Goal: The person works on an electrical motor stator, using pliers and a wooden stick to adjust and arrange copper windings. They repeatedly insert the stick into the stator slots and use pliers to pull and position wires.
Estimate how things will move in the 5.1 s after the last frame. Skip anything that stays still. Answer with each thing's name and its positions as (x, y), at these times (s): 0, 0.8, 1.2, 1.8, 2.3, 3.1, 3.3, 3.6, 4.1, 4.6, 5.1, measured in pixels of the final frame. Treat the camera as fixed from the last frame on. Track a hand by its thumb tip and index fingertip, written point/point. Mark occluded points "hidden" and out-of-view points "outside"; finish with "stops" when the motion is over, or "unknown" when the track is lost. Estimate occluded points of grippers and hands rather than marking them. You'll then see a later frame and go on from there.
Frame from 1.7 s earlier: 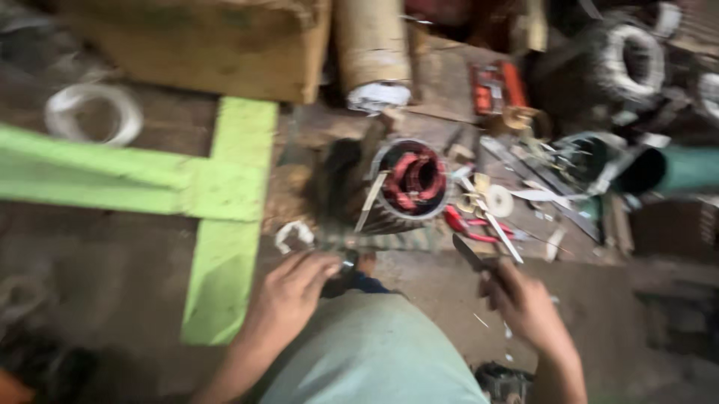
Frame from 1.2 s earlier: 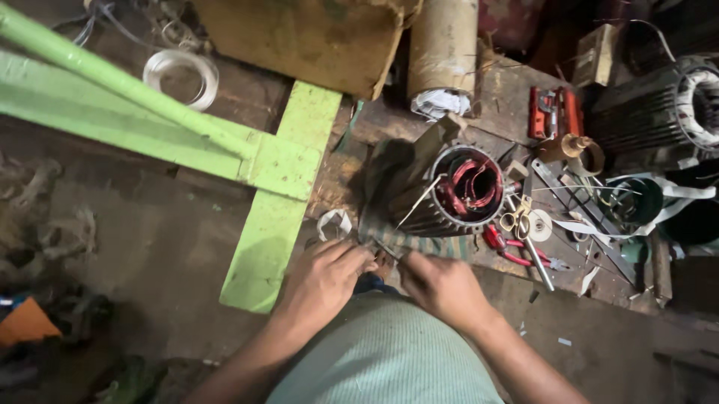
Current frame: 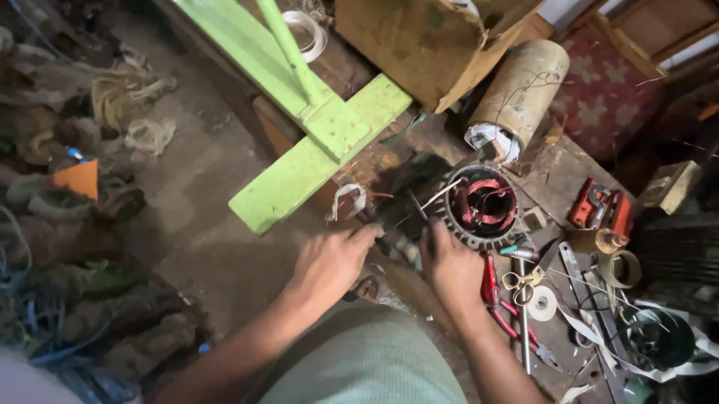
flat metal scraping blade: (419, 209) (436, 228) (406, 221) (458, 228) (436, 205) (432, 208) (399, 242) (449, 218) (415, 215) (415, 223) (390, 235)
left hand: (363, 244)/(373, 234) (390, 264)/(391, 255) (369, 241)/(384, 232) (387, 249)/(396, 245) (381, 250)/(393, 239) (380, 253)/(386, 247) (386, 261)/(388, 257) (373, 246)/(377, 240) (359, 254)/(369, 245) (383, 259)/(384, 255) (355, 246)/(370, 233)
right hand: (394, 260)/(417, 247) (427, 247)/(433, 234) (424, 243)/(431, 226) (455, 243)/(460, 230) (431, 229)/(436, 214) (422, 241)/(428, 229) (413, 260)/(416, 247) (434, 254)/(444, 238) (409, 247)/(417, 243) (410, 248)/(418, 241) (404, 250)/(410, 234)

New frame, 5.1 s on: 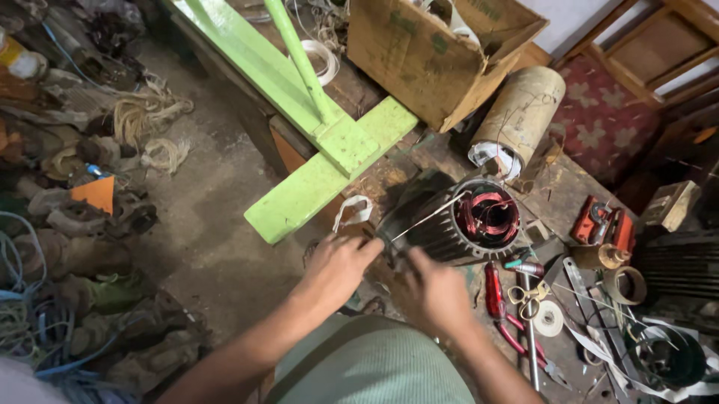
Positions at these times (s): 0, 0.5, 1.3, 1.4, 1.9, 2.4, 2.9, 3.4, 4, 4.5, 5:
flat metal scraping blade: (398, 247) (397, 252) (401, 252) (422, 231) (401, 242) (397, 252) (451, 218) (420, 226) (418, 223) (408, 241) (395, 241)
left hand: (364, 257)/(378, 244) (385, 259)/(385, 258) (372, 257)/(382, 246) (374, 260)/(380, 252) (375, 260)/(384, 244) (375, 256)/(379, 248) (393, 251)/(397, 245) (371, 260)/(378, 250) (361, 253)/(379, 241) (383, 262)/(386, 258) (367, 251)/(375, 242)
right hand: (411, 262)/(417, 246) (410, 272)/(412, 256) (413, 268)/(420, 248) (412, 268)/(421, 258) (414, 267)/(424, 250) (408, 268)/(413, 249) (437, 251)/(443, 239) (417, 260)/(424, 254) (411, 263)/(418, 250) (412, 259)/(416, 249) (409, 261)/(410, 255)

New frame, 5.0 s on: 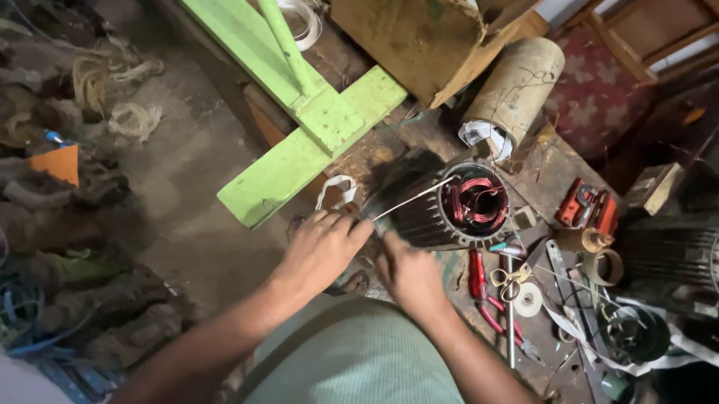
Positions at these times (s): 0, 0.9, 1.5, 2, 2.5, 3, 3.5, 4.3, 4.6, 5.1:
motor stator with copper windings: (461, 203) (461, 203) (461, 203) (461, 203) (468, 192) (462, 187) (453, 190) stops
flat metal scraping blade: (380, 224) (376, 227) (388, 236) hidden hidden hidden (481, 287) (420, 258) (427, 248) (416, 263)
left hand: (350, 236)/(358, 227) (352, 236)/(363, 226) (344, 236)/(352, 227) (408, 258)/(389, 220) (465, 229)/(421, 163) (438, 210)/(440, 138) (445, 233)/(472, 219) (402, 270)/(413, 272) (395, 273)/(411, 271) (407, 280)/(413, 257)
right hand: (393, 245)/(395, 238) (390, 251)/(395, 230) (410, 270)/(412, 256) (543, 235)/(551, 223) (520, 210)/(524, 196) (490, 245)/(500, 244) (469, 301)/(481, 294) (432, 273)/(441, 269) (427, 265)/(437, 259) (427, 272)/(432, 268)

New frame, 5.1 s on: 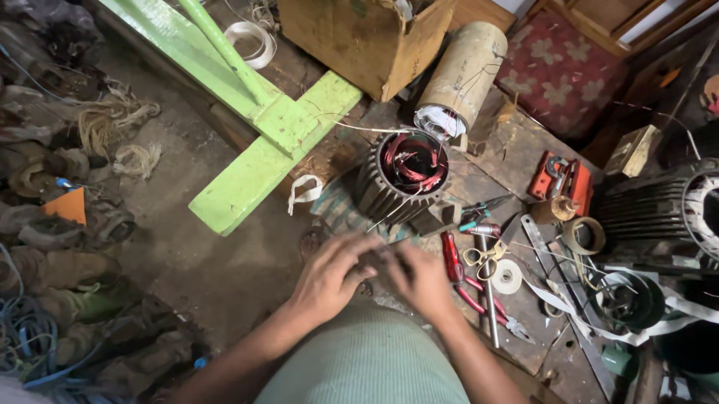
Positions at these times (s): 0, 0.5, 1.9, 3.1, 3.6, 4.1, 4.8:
flat metal scraping blade: (382, 249) (386, 241) (392, 246) (378, 251) (371, 254) (418, 232) (401, 230)
left hand: (364, 262)/(367, 238) (355, 269)/(372, 255) (352, 263)/(358, 253) (347, 277)/(358, 260) (342, 279)/(348, 266) (367, 271)/(369, 264) (354, 278)/(354, 266)
right hand: (393, 257)/(398, 252) (397, 258)/(403, 247) (399, 262)/(403, 248) (395, 263)/(403, 257) (388, 266)/(390, 254) (409, 252)/(416, 247) (399, 258)/(403, 242)

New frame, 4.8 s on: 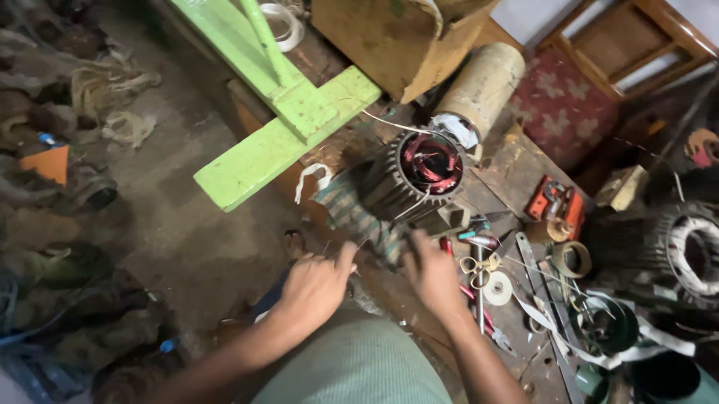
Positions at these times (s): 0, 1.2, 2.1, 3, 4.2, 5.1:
flat metal scraping blade: (404, 230) (371, 253) (391, 229) (395, 228) (394, 217) (386, 233)
right hand: (399, 257)/(405, 241) (387, 270)/(389, 251) (395, 255)/(397, 238) (396, 253)/(398, 239) (395, 253)/(396, 235) (390, 251)/(394, 243)

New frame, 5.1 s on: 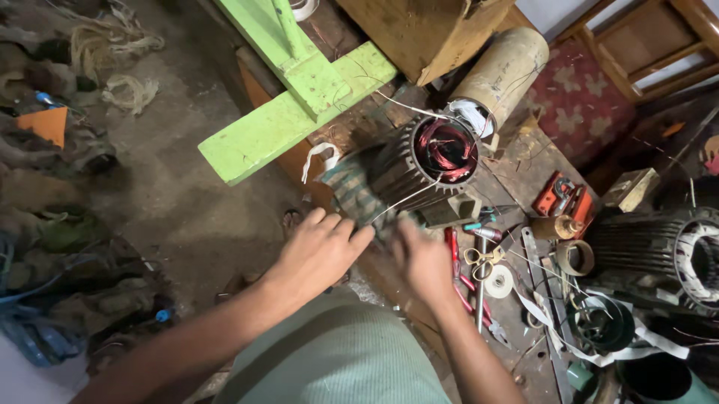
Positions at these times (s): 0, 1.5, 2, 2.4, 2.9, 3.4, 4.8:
flat metal scraping blade: (392, 219) (389, 211) (377, 228) (389, 207) (375, 239) (473, 249) (458, 231)
left hand: (350, 246)/(358, 235) (335, 239)/(353, 226) (360, 242)/(361, 239) (340, 239)/(358, 228) (341, 236)/(346, 229) (358, 141)/(364, 141) (364, 171)/(367, 161)
right hand: (395, 238)/(400, 229) (375, 240)/(391, 229) (379, 243)/(387, 233) (380, 237)/(393, 231) (384, 258)/(392, 253) (460, 246)/(489, 240) (482, 201)/(480, 175)

